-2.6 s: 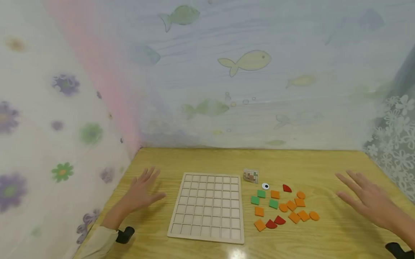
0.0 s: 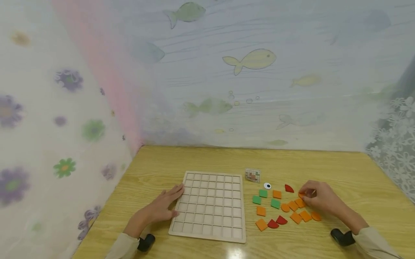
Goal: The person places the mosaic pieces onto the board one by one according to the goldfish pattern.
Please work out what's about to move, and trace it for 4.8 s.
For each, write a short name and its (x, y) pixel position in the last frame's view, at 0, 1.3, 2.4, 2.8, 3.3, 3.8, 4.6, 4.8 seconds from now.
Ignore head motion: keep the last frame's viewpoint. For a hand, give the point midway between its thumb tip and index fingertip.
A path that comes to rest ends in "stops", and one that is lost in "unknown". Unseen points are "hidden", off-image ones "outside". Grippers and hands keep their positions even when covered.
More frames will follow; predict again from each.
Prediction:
rounded orange mosaic piece: (302, 195) (252, 186) (209, 184) (194, 188) (186, 191) stops
right hand: (298, 195) (248, 187) (205, 185) (190, 190) (181, 192) (182, 191) (203, 188) (213, 187)

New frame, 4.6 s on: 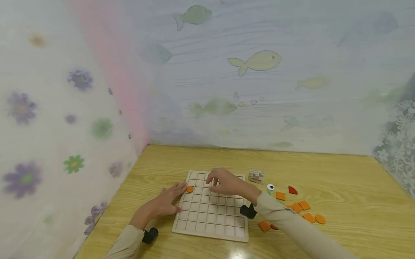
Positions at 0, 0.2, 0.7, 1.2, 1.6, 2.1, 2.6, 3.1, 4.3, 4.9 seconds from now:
rounded orange mosaic piece: (320, 219) (320, 219) (320, 219) (320, 219) (320, 219) (320, 219) (323, 222) (321, 222) (299, 208) (279, 203)
right hand: (206, 187) (216, 187) (244, 187) (273, 192) (294, 200) (312, 215) (317, 222) (316, 223) (295, 207) (273, 203)

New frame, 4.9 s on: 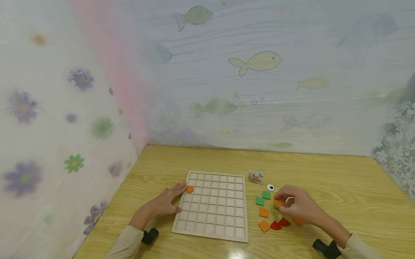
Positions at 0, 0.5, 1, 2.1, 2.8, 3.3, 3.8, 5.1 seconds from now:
rounded orange mosaic piece: (278, 203) (259, 202) (239, 204) (203, 204) (188, 205) stops
right hand: (273, 204) (254, 203) (235, 204) (199, 205) (184, 206) (184, 204) (198, 202) (261, 198)

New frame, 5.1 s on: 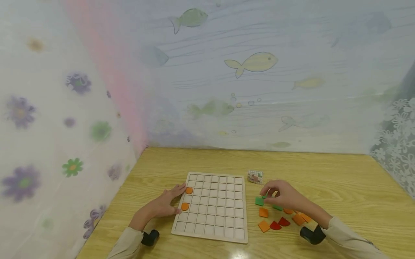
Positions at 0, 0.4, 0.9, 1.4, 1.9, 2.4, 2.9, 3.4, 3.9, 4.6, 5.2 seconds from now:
rounded orange mosaic piece: (288, 211) (288, 211) (288, 209) (286, 210) (286, 209) (280, 207) (262, 206) (243, 210) (225, 212) (203, 215) (192, 217)
right hand: (260, 198) (279, 204) (285, 211) (282, 213) (280, 211) (274, 207) (258, 207) (239, 211) (222, 212) (199, 217) (188, 217)

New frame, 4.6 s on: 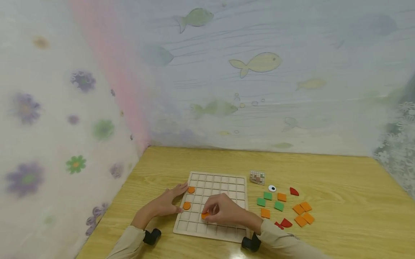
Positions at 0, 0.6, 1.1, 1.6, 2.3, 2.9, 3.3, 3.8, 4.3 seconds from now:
rounded orange mosaic piece: (205, 215) (193, 216) stops
right hand: (201, 216) (190, 217) (189, 219) (198, 218) (239, 206) (267, 197) (278, 194) (287, 192) (290, 193)

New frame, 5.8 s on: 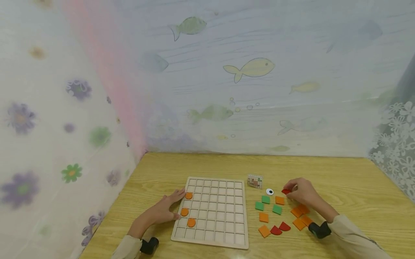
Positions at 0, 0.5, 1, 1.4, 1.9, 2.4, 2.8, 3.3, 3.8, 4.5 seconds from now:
red quarter-circle mosaic piece: (287, 191) (284, 191) (281, 189) (271, 190) (252, 192) (235, 193) (224, 194) (214, 196) (207, 195) (205, 197)
right hand: (283, 194) (283, 194) (278, 191) (268, 191) (250, 194) (234, 195) (222, 196) (212, 197) (204, 197) (203, 198)

